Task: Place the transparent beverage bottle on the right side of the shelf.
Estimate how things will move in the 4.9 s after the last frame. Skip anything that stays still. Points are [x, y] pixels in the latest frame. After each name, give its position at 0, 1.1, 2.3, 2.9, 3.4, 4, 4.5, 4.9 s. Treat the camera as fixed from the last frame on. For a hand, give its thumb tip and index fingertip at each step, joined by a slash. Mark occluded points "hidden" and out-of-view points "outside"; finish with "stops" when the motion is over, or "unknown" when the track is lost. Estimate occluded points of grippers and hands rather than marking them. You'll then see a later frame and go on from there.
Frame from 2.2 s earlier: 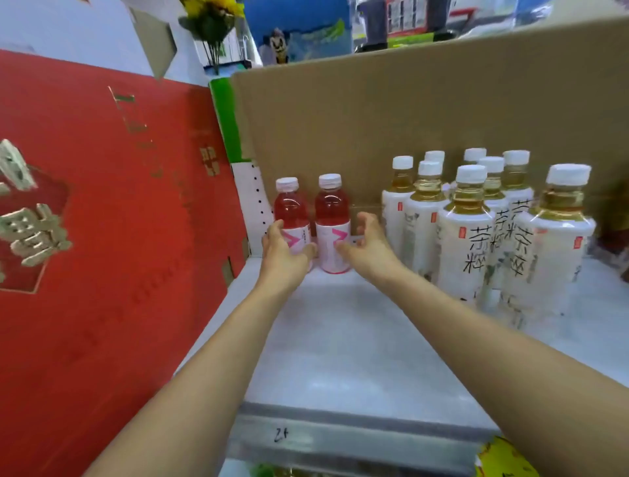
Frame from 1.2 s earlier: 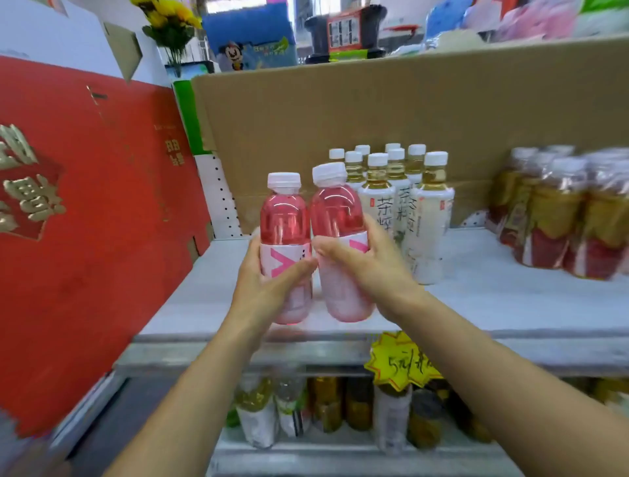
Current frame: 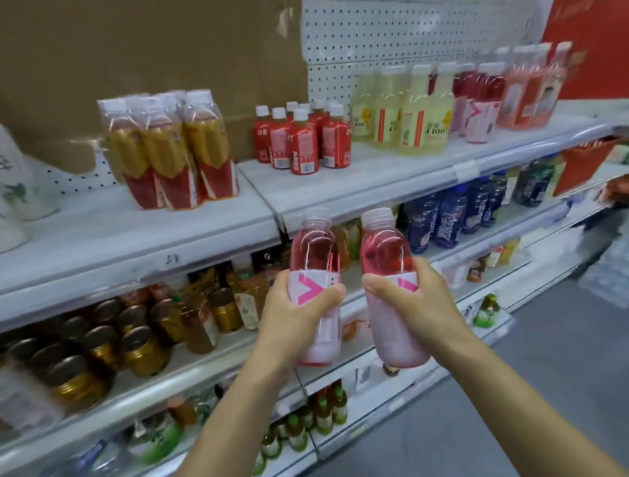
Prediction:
pink drink bottle with V label: [316, 290] [520, 105] [492, 97] stops
pink drink bottle with V label: [392, 288] [563, 99] [512, 101] stops
clear lychee soda bottle with red label: hidden [534, 83] [534, 83] [546, 81] [555, 76] stops
clear lychee soda bottle with red label: hidden [543, 88] [543, 88] [554, 86] [576, 78] stops
clear lychee soda bottle with red label: hidden hidden [515, 83] [515, 83] [515, 83] [537, 74] [576, 57] [576, 57]
clear lychee soda bottle with red label: hidden hidden [549, 68] [549, 68] [549, 68] [547, 81] [553, 76] [553, 76]
clear lychee soda bottle with red label: hidden hidden hidden [538, 43] [538, 43] [538, 43] [538, 43] [520, 76]
clear lychee soda bottle with red label: hidden hidden hidden [559, 41] [559, 41] [559, 41] [559, 41] [546, 69]
left hand: [342, 290]/[318, 279] [543, 111]/[518, 99] [550, 91]/[535, 65] [538, 78]/[524, 58] [552, 50]/[553, 18] [505, 58]/[498, 60] [511, 55]/[497, 45] [507, 56]/[494, 52]
right hand: [363, 278]/[383, 265] [557, 89]/[553, 89] [555, 82]/[561, 62] [555, 84]/[554, 67] [576, 52]/[593, 33] [542, 56]/[537, 57] [531, 48]/[524, 45] [517, 58]/[514, 57]

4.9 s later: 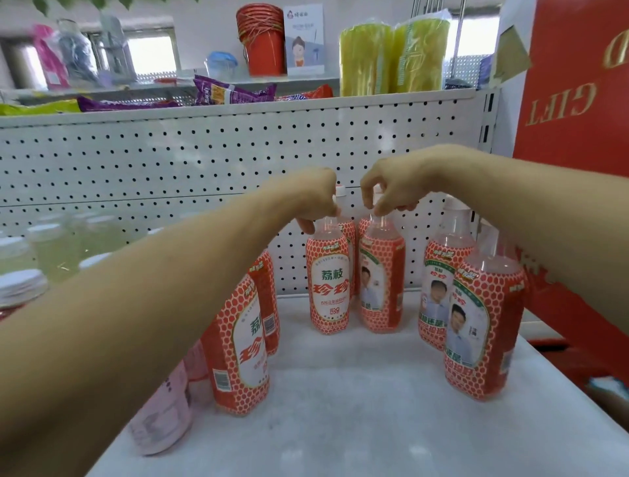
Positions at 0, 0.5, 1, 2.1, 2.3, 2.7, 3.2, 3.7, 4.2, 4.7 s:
clear lychee soda bottle with red label: [263, 295] [263, 295] [263, 295] [263, 295] [263, 295] [263, 295] [263, 295] [266, 327] [328, 314] [340, 315]
clear lychee soda bottle with red label: [443, 277] [443, 277] [443, 277] [443, 277] [443, 277] [443, 277] [443, 277] [443, 292] [423, 288] [412, 294]
clear lychee soda bottle with red label: [329, 266] [335, 268] [334, 267] [337, 260] [338, 259] [347, 278] stops
clear lychee soda bottle with red label: [381, 266] [379, 265] [385, 267] [378, 260] [383, 266] [420, 300] stops
left hand: [340, 207]/[328, 194] [341, 202]/[332, 200] [340, 208]/[334, 193] [353, 304]/[318, 269] [368, 305]/[323, 255] [336, 350]/[316, 297] [276, 183]/[253, 155] [296, 222]/[261, 230] [342, 215]/[322, 220] [336, 223]/[356, 218]
right hand: [375, 211]/[374, 208] [373, 210]/[364, 207] [372, 213]/[384, 205] [362, 272]/[405, 224] [365, 276]/[390, 221] [474, 309]/[534, 258] [432, 187]/[446, 178] [428, 210]/[450, 203] [400, 213]/[418, 210] [403, 217]/[387, 220]

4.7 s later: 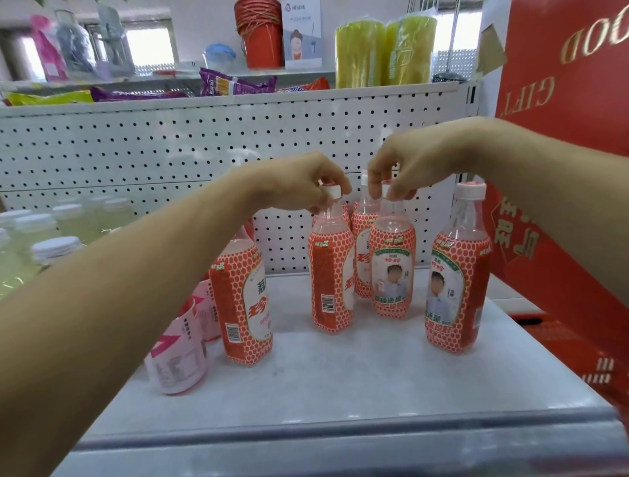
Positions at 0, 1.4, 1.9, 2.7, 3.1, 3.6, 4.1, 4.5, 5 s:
pink drink bottle with V label: [57, 252] [57, 252] [57, 252] [57, 252] [57, 252] [57, 252] [57, 252] [57, 252] outside
pink drink bottle with V label: [178, 349] [178, 349] [178, 349] [178, 349] [178, 349] [178, 349] [178, 349] [178, 349] [254, 303]
clear lychee soda bottle with red label: [241, 293] [241, 293] [241, 293] [325, 286] [329, 286] [350, 276] [336, 288] stops
clear lychee soda bottle with red label: [458, 270] [458, 270] [458, 270] [438, 299] [426, 292] [419, 284] [148, 317] stops
left hand: [331, 200]/[348, 196] [341, 204]/[354, 189] [298, 222]/[297, 183] [344, 339]/[316, 287] [379, 352]/[320, 290] [371, 344]/[344, 288] [354, 348]/[325, 288] [73, 300]/[1, 252] [46, 291]/[17, 243]
right hand: [389, 194]/[374, 197] [371, 213]/[367, 196] [433, 203]/[447, 159] [435, 355]/[405, 296] [373, 343]/[416, 290] [373, 341]/[411, 292] [383, 308]/[428, 260] [113, 325]/[170, 258] [208, 292]/[260, 246]

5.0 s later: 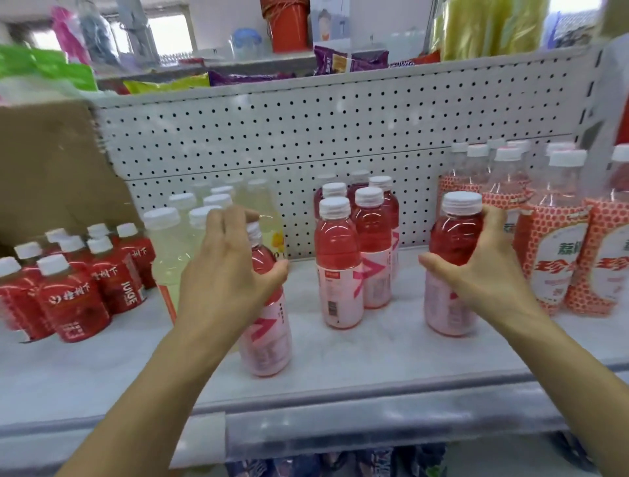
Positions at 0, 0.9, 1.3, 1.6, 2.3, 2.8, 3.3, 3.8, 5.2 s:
pink drink bottle with V label: [263, 310] [249, 305] [249, 305] [249, 305] [249, 305] [249, 305] [249, 305] [257, 301] [345, 266]
pink drink bottle with V label: [453, 266] [458, 264] [458, 264] [458, 264] [458, 264] [458, 264] [458, 264] [459, 265] [405, 265]
pink drink bottle with V label: [339, 264] [282, 262] [279, 265] [279, 265] [279, 265] [327, 251] [340, 246] [321, 228] [321, 228]
pink drink bottle with V label: [374, 248] [424, 242] [424, 244] [424, 244] [424, 244] [392, 244] [385, 239] [402, 245] [402, 245]
pink drink bottle with V label: [333, 193] [333, 193] [338, 236] [337, 232] [329, 194] stops
pink drink bottle with V label: [388, 216] [388, 216] [381, 229] [374, 229] [369, 186] stops
left hand: [287, 259]/[256, 216] [287, 227]/[290, 218] [351, 206]/[344, 193] [334, 206]/[348, 192] [310, 225]/[301, 212] [327, 220]/[343, 202] [339, 214]/[359, 190] [283, 231]/[251, 202] [369, 321]/[338, 286]
right hand: [418, 256]/[464, 210] [428, 208]/[419, 200] [376, 200]/[362, 190] [356, 195]/[376, 192] [410, 208]/[411, 201] [386, 212]/[380, 201] [370, 210]/[364, 189] [450, 225]/[445, 214] [384, 286]/[421, 244]

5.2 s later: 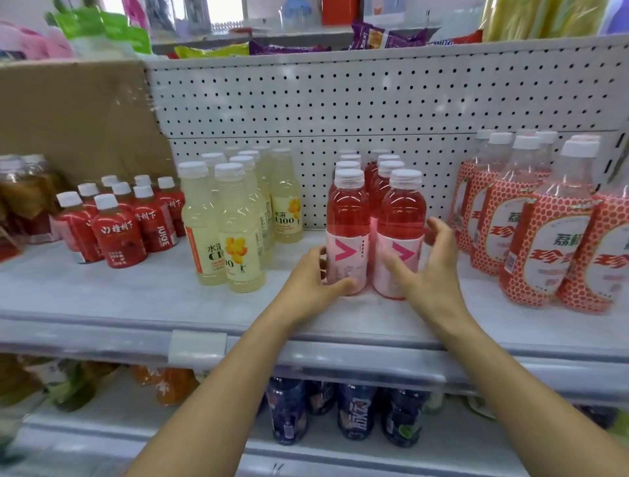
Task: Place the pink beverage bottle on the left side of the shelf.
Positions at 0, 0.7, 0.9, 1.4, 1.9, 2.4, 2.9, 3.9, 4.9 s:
pink drink bottle with V label: [348, 233] [325, 229] stops
pink drink bottle with V label: [400, 235] [276, 217] stops
pale yellow C100 bottle: [203, 224] [156, 217] [110, 220] [115, 218] stops
pale yellow C100 bottle: [239, 229] [234, 227] [275, 225] [284, 227] stops
pale yellow C100 bottle: [214, 167] [214, 167] [214, 167] [217, 208] [171, 212] [171, 212] [171, 212] [176, 207] [215, 212]
pale yellow C100 bottle: [251, 192] [251, 192] [251, 192] [249, 216] [292, 217] [297, 216] [297, 216] [280, 211] [235, 210]
pale yellow C100 bottle: hidden [143, 159] [143, 159] [143, 159] [143, 159] [190, 174] [199, 187] [215, 154] [215, 154]
pale yellow C100 bottle: [285, 197] [285, 197] [285, 197] [285, 197] [285, 197] [245, 183] [216, 181] [152, 168] [152, 168]
left hand: [361, 283]/[340, 250] [197, 186]/[194, 161] [150, 186]/[147, 161] [229, 177]/[237, 165] [170, 183]/[175, 179] [241, 167]/[254, 159] [232, 166]/[241, 158] [177, 174]/[182, 171] [216, 173]/[214, 146]
right hand: [379, 253]/[420, 220] [227, 193]/[238, 159] [267, 190]/[280, 160] [229, 177]/[238, 163] [281, 179]/[285, 170] [278, 166]/[275, 162] [250, 164]/[276, 164] [273, 179]/[281, 170] [231, 176]/[238, 148]

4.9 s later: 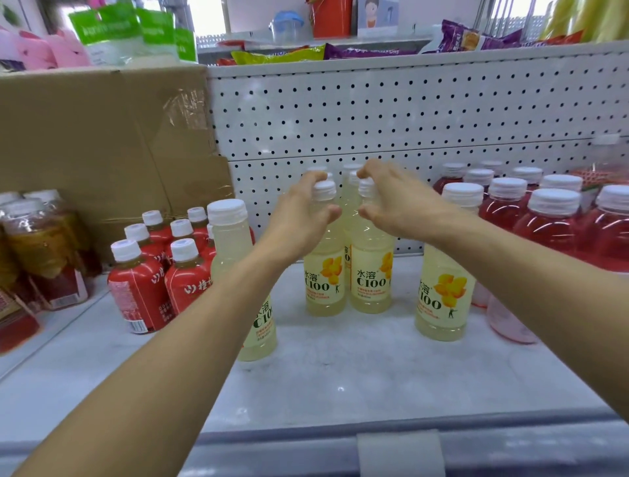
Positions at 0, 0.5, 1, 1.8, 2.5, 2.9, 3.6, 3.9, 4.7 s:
pale yellow C100 bottle: [244, 280] [244, 280] [310, 283] [320, 274] [315, 272] stops
pale yellow C100 bottle: [448, 266] [448, 266] [401, 272] [383, 268] [380, 269] [380, 269] hidden hidden hidden
pale yellow C100 bottle: [324, 251] [273, 243] stops
pale yellow C100 bottle: [371, 248] [362, 228] [362, 228] [362, 228] [362, 228] [362, 228] hidden hidden hidden
small red juice bottle: [145, 246] [145, 246] [145, 246] [145, 246] [145, 246] [145, 246] [145, 246] [139, 268] [113, 274]
small red juice bottle: hidden hidden [227, 264] [227, 264] [227, 264] [227, 264] [227, 264] [225, 266] [252, 266]
small red juice bottle: hidden hidden [198, 223] [198, 223] [198, 223] [198, 223] [198, 223] [198, 223] [201, 246]
small red juice bottle: hidden hidden [241, 233] [241, 233] [241, 233] [241, 233] [241, 233] [241, 233] [242, 248]
left hand: [340, 203]/[327, 168] [271, 277]/[222, 223] [335, 321]/[302, 267] [344, 339]/[314, 291] [332, 354]/[298, 296] [117, 257]/[106, 228] [71, 253]/[97, 246] [111, 261]/[124, 250] [186, 210]/[193, 200]
right hand: [359, 205]/[358, 169] [427, 259]/[477, 216] [373, 329]/[397, 278] [364, 334]/[386, 290] [370, 323]/[402, 267] [141, 272]/[156, 237] [202, 246]/[225, 224] [207, 240]/[210, 224] [207, 220]/[225, 204]

